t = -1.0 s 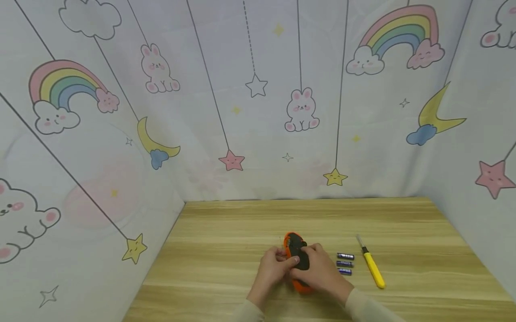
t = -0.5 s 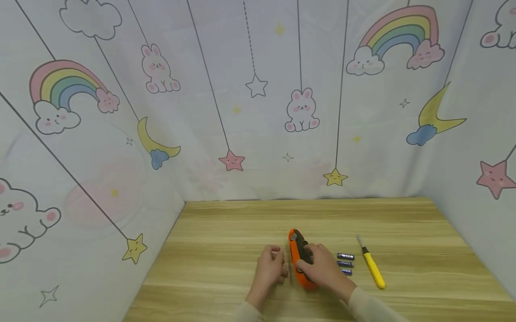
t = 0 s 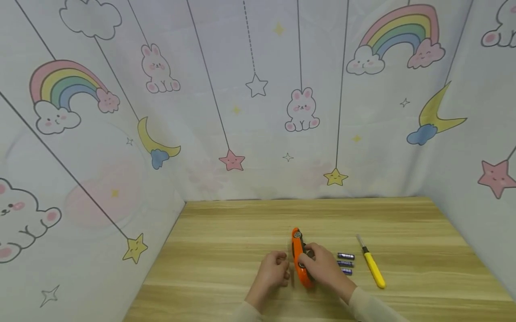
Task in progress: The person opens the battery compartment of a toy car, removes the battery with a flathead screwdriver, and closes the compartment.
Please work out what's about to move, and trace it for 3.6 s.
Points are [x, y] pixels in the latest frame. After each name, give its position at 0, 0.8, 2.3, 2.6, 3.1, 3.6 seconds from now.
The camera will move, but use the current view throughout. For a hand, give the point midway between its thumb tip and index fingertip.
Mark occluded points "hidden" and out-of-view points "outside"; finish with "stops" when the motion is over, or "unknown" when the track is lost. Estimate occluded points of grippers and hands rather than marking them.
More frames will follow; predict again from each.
left hand: [284, 257] [287, 251] [288, 247] [288, 247] [290, 252] unknown

